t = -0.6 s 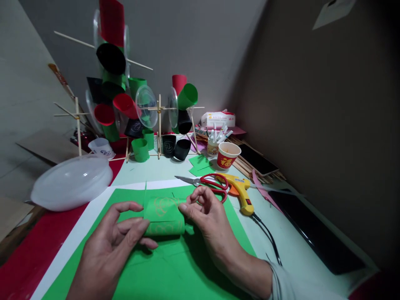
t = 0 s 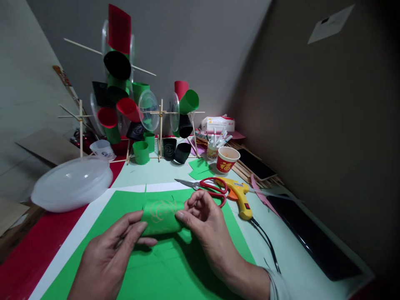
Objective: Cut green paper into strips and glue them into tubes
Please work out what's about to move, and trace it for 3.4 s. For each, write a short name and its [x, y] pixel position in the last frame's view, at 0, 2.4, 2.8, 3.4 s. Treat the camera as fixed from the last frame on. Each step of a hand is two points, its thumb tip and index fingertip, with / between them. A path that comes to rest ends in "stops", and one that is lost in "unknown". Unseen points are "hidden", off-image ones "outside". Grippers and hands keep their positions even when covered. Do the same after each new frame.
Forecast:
green paper strip with gold drawings: [163, 217] [173, 204] [167, 207] [165, 209]
right hand: [172, 211]/[190, 204] [180, 205]/[190, 205] [181, 205]/[191, 202] [177, 214]/[185, 207]

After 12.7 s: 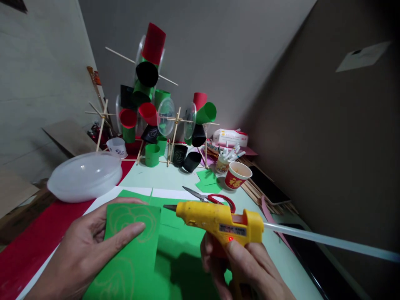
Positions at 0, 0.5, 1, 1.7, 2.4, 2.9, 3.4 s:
yellow hot glue gun: hidden [221, 226] [220, 226] [219, 226] [218, 231] [216, 233] [213, 236]
left hand: [146, 219]/[139, 206] [150, 220]/[141, 209] [148, 230]/[136, 212] [151, 219]/[137, 211] [145, 220]/[134, 209] [147, 219]/[135, 206] [143, 217]/[133, 205]

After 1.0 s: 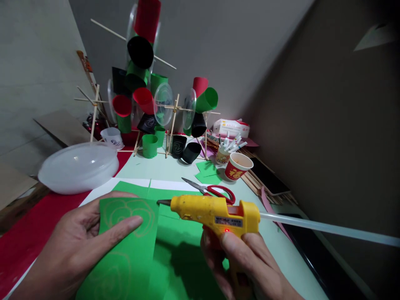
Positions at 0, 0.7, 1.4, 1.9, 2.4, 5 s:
green paper strip with gold drawings: [124, 246] [122, 247] [121, 245] [120, 245] [119, 245] [127, 235]
yellow hot glue gun: [221, 217] [221, 218] [219, 222] [217, 224] [214, 228] [246, 211]
left hand: [145, 221]/[133, 204] [148, 211]/[132, 202] [141, 212]/[130, 201] [143, 210]/[131, 198] [139, 208]/[128, 197] [139, 220]/[139, 192]
right hand: [215, 227]/[209, 273] [211, 226]/[231, 293] [204, 228]/[232, 293] [203, 234]/[227, 290] [200, 236]/[221, 283] [241, 205]/[241, 214]

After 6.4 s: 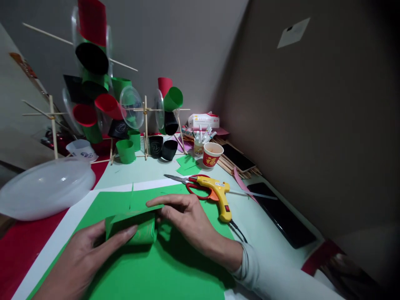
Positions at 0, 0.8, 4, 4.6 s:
left hand: [138, 224]/[134, 223] [147, 228]/[136, 244] [133, 231]/[129, 235] [134, 234]/[124, 235]
right hand: [158, 211]/[143, 208] [152, 211]/[154, 207] [145, 224]/[162, 197] [143, 223]/[160, 199]

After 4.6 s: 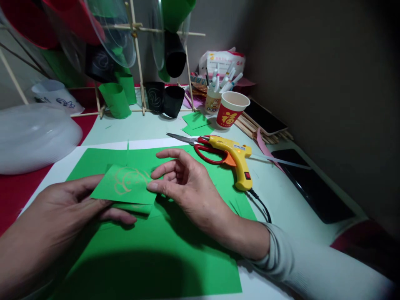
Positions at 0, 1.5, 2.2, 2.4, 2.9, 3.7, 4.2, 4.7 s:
green paper strip with gold drawings: [126, 188] [128, 194] [129, 184] [123, 175] [129, 167] [126, 173] [111, 165] [90, 162]
left hand: [127, 197]/[120, 196] [112, 179]/[106, 184] [115, 179]/[111, 178] [108, 171]/[109, 175] [112, 180]/[107, 171] [115, 181]/[112, 176] [87, 162]/[101, 167] [63, 149]/[85, 158]
right hand: [131, 188]/[159, 158] [141, 170]/[125, 181] [153, 159]/[146, 159] [157, 154]/[160, 174] [141, 165]/[164, 173] [128, 180]/[157, 176] [165, 144]/[169, 156] [209, 102]/[210, 110]

